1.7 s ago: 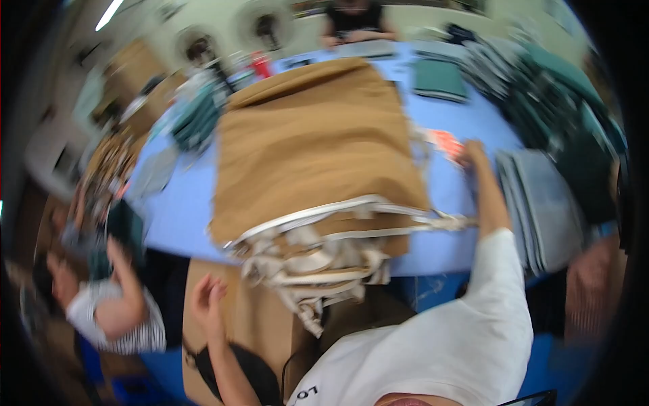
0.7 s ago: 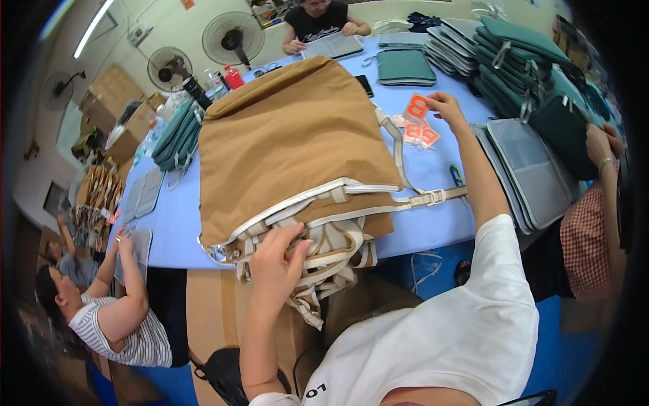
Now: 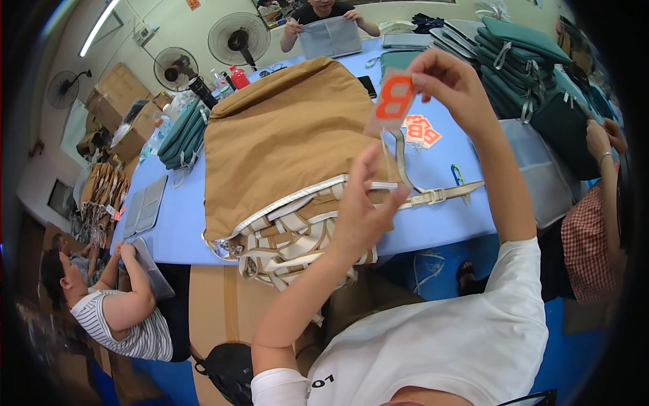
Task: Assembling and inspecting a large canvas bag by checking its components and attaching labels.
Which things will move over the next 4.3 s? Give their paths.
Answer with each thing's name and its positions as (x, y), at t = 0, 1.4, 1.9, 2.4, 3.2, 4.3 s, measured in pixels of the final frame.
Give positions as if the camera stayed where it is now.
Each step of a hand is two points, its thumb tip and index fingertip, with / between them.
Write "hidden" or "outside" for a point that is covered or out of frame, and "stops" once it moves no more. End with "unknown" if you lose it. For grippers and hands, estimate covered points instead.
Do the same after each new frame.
hang tag with orange B: (392, 100) (336, 295) (319, 293) (302, 290) hidden hidden
left hand: (392, 182)/(379, 153) (315, 271)/(311, 265) (297, 278)/(302, 278) (289, 278)/(297, 285) (285, 281)/(287, 288) (280, 285)/(276, 283)
right hand: (416, 79)/(412, 75) (327, 274)/(322, 267) (305, 272)/(298, 260) (301, 280)/(291, 266) (299, 284)/(296, 273) (300, 282)/(290, 273)

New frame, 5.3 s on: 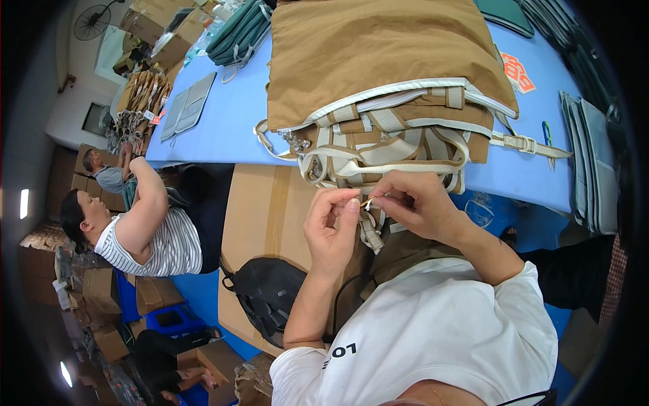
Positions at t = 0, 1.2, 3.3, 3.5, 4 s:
left hand: (351, 199)/(354, 194) (383, 207)/(379, 212) (421, 196)/(416, 207) (417, 195)/(414, 206) (412, 197)/(407, 204)
right hand: (380, 203)/(380, 198) (396, 217)/(397, 206) (430, 213)/(437, 207) (430, 213)/(437, 205) (427, 205)/(429, 200)

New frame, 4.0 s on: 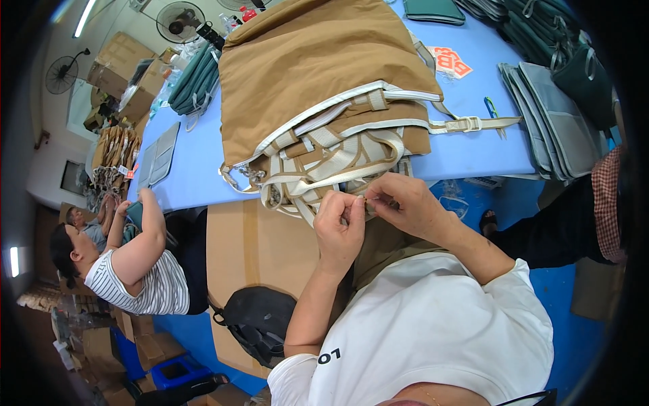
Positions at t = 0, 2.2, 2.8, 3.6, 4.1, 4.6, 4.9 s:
left hand: (360, 198)/(357, 205) (259, 183)/(256, 183) (244, 173)/(247, 176) (246, 173)/(249, 174) (248, 175)/(250, 177) (237, 194)/(236, 191) (227, 152)/(224, 151)
right hand: (376, 201)/(375, 195) (262, 168)/(259, 164) (257, 173)/(255, 167) (257, 175)/(256, 168) (256, 172)/(257, 168) (279, 183)/(272, 165) (408, 37)/(417, 27)

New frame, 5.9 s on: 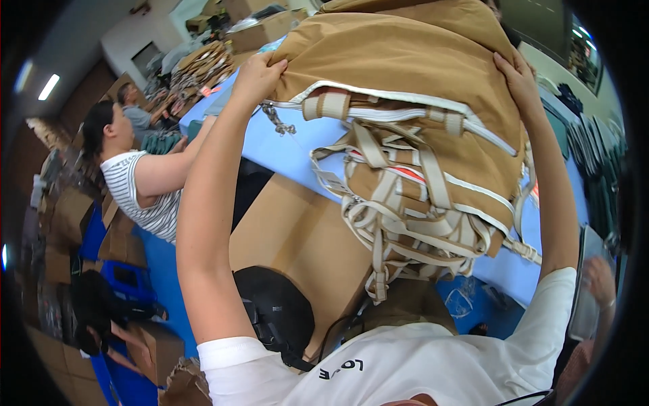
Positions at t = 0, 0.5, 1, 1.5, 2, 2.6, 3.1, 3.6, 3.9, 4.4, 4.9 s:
tan canvas bag with white trim: (396, 63) (290, 75) (304, 119) stops
hang tag with orange B: (288, 190) (226, 154) hidden hidden hidden hidden hidden hidden hidden hidden hidden
hang tag with orange B: hidden hidden (536, 187) (536, 187) (533, 187) (573, 148) (593, 183) (550, 256) (515, 282) (483, 283) (444, 282)
left hand: (283, 62)/(279, 59) (210, 70)/(199, 64) (359, 141)/(356, 120) (364, 147)/(362, 124) (359, 150)/(358, 129) (475, 122)/(474, 102) (535, 234)/(536, 225) (487, 235)/(494, 227) (487, 265)/(500, 257) (480, 269)/(492, 258) (450, 260)/(447, 257)
right hand: (492, 54)/(489, 41) (351, 63)/(369, 55) (547, 129)/(549, 128) (540, 195)/(543, 192) (534, 189)/(541, 186) (580, 150)/(579, 145) (602, 190)/(601, 184) (556, 255)/(560, 240) (522, 278)/(523, 263) (490, 268)/(493, 248) (458, 259)/(468, 241)

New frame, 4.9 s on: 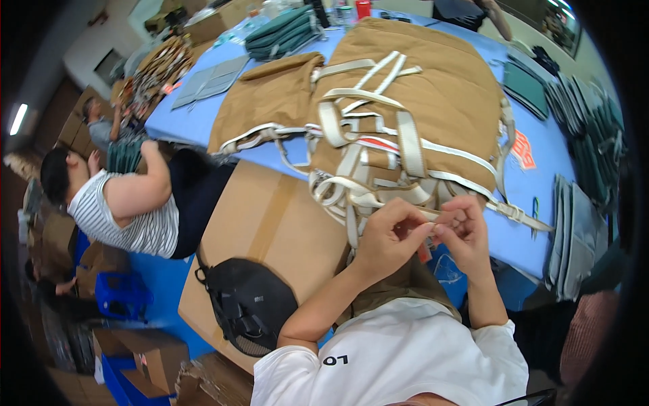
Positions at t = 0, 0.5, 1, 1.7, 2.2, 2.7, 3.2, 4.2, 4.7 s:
tan canvas bag with orange lining: (411, 101) (411, 101) (413, 94) (413, 93) (409, 93) (407, 99) (422, 81) (414, 85) (410, 94)
hang tag with orange B: (425, 252) (446, 267) (477, 258) (488, 253) (513, 226) (528, 172) (532, 142) stops
left hand: (429, 228)/(425, 225) (407, 179)/(414, 165) (405, 97)/(403, 88) (407, 84)/(398, 72) (399, 100)/(385, 88) (405, 95)/(387, 85) (422, 71)/(419, 54) (321, 87)/(307, 94) (291, 94)/(290, 94)
right hand: (438, 226)/(446, 205) (466, 223)/(458, 213) (495, 213)/(487, 201) (507, 218)/(501, 206) (555, 168)/(551, 156) (523, 123)/(522, 121) (405, 159)/(395, 150) (353, 74)/(354, 66) (349, 90)/(342, 83)

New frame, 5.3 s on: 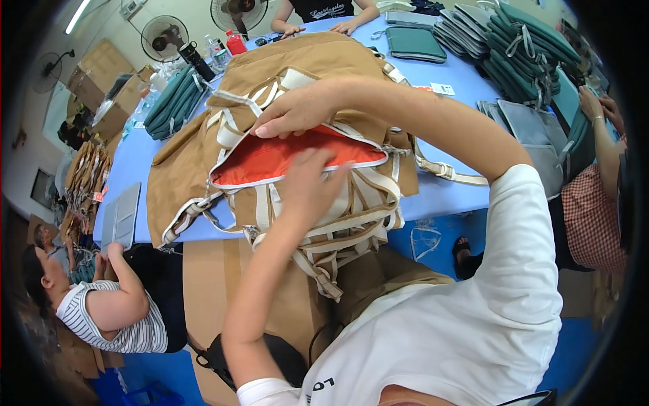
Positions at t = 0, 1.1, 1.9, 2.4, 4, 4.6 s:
tan canvas bag with orange lining: (309, 107) (315, 101) (322, 100) (328, 97) (303, 109) (305, 106)
left hand: (337, 159)/(322, 152) (387, 136)/(360, 133) (354, 127)/(357, 129) (375, 110)/(387, 114) (388, 152)/(373, 138) (389, 156)/(377, 142)
right hand: (261, 136)/(264, 136) (365, 109)/(359, 96) (368, 115)/(356, 100) (373, 116)/(368, 109) (388, 139)/(387, 125) (399, 151)/(401, 141)

